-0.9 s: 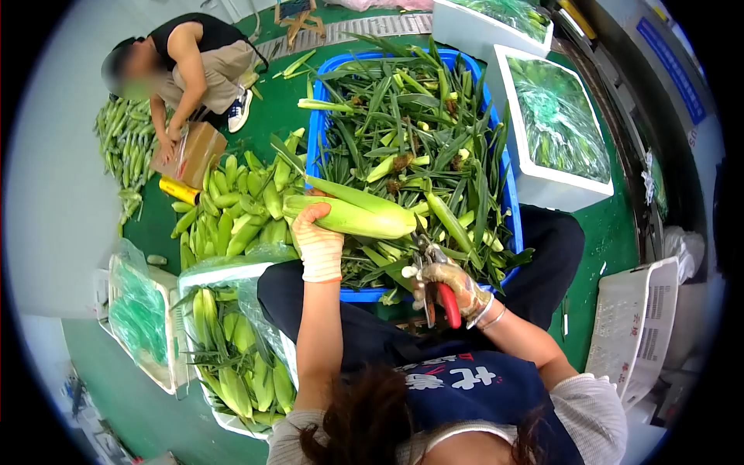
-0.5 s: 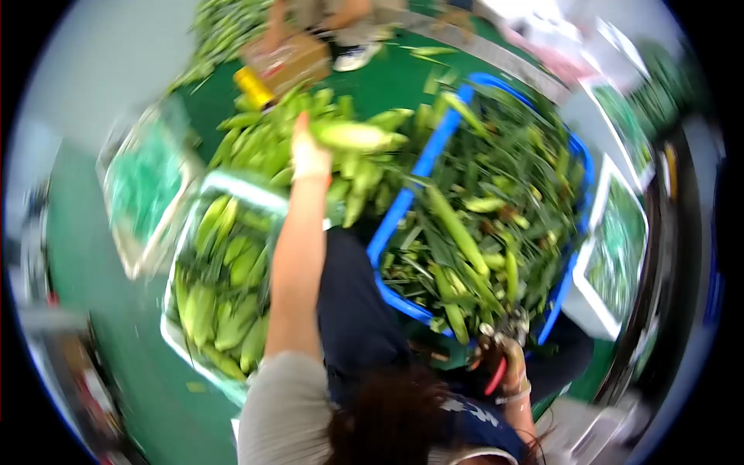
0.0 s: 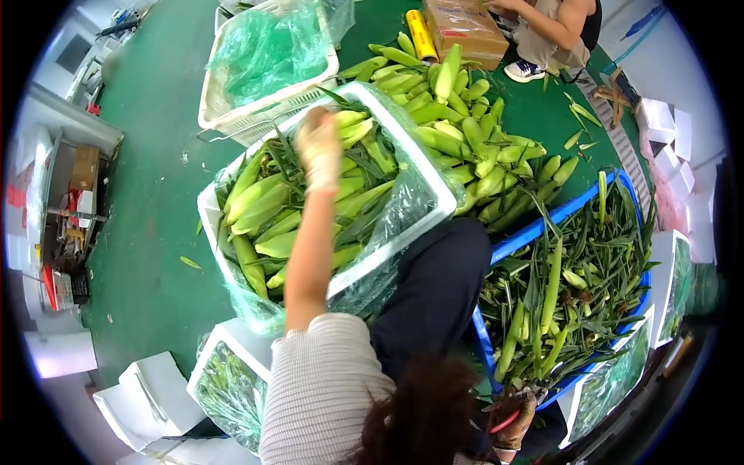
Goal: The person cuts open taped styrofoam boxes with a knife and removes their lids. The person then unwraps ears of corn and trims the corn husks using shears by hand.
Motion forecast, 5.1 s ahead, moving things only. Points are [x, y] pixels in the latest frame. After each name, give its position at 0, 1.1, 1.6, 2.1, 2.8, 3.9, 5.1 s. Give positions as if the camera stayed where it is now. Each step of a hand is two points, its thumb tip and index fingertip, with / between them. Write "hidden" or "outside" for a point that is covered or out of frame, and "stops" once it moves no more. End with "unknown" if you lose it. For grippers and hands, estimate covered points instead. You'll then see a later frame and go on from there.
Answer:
red-handled shears: [507, 416] [557, 388] [561, 394] [563, 363] [537, 391] [616, 314] [602, 288]
ear of corn in green husk: [335, 123] [601, 313] [609, 320] [581, 293] [559, 292] [567, 280] [557, 253]
left hand: [335, 115]/[326, 109] [597, 332]/[619, 326] [646, 282]/[637, 287] [591, 242]/[587, 249] [571, 235]/[568, 237] [604, 255]/[604, 254] [583, 203]/[581, 208]
right hand: [530, 395]/[517, 389] [561, 383]/[568, 372] [552, 397]/[556, 384] [549, 356]/[577, 366] [533, 384]/[527, 383] [606, 297]/[614, 294] [591, 273]/[609, 275]

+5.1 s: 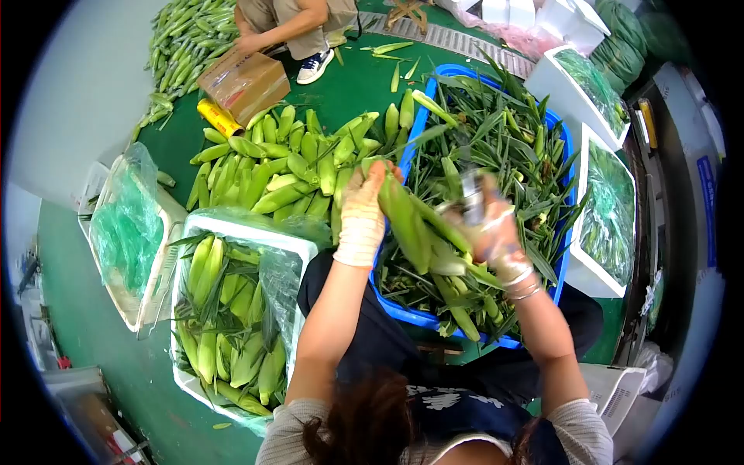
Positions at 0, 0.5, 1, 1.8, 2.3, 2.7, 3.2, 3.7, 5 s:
red-handled shears: [472, 207] [445, 179] [462, 200] [540, 271] [473, 292] [547, 265] [505, 337] [503, 310] hidden
ear of corn in green husk: [402, 219] [325, 183] [279, 174] [264, 210] hidden hidden hidden hidden hidden
ear of corn in green husk: [188, 346] [188, 346] [188, 346] [184, 358] [394, 203] [473, 241] [524, 223] [465, 229] hidden
left hand: [376, 164]/[385, 164] [292, 152]/[298, 145] [234, 169]/[241, 160] [211, 350]/[195, 341] [389, 215]/[396, 148] [494, 253]/[482, 204] [499, 170]/[497, 155] [393, 182]/[411, 189] [243, 191]/[233, 198]
right hand: [443, 209]/[470, 188] [411, 189]/[434, 168] [447, 208]/[461, 184] [526, 263]/[544, 237] [456, 319]/[483, 260] [533, 288]/[533, 281] [491, 359]/[498, 329] [492, 311]/[505, 298] [543, 290]/[558, 269]

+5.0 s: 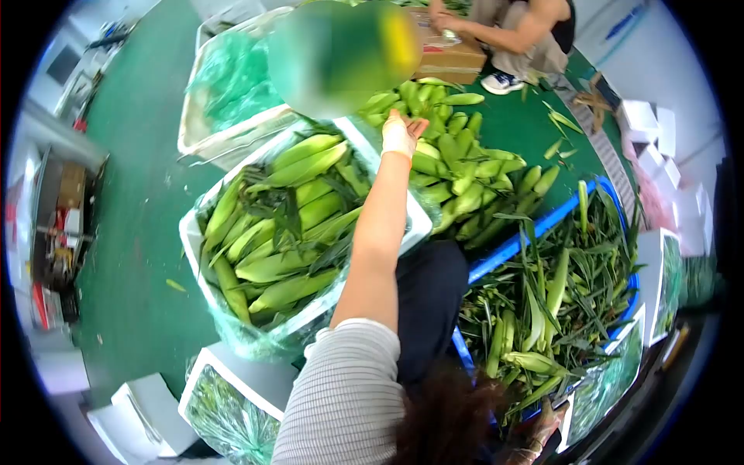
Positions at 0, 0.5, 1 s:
red-handled shears: hidden [530, 407] [537, 368]
ear of corn in green husk: [307, 166] [318, 173] [546, 289]
left hand: [407, 131]/[389, 128] [321, 182]/[316, 166] [543, 308]/[571, 299]
right hand: [545, 396]/[563, 390] [514, 397]/[547, 390] [531, 364]/[546, 350]

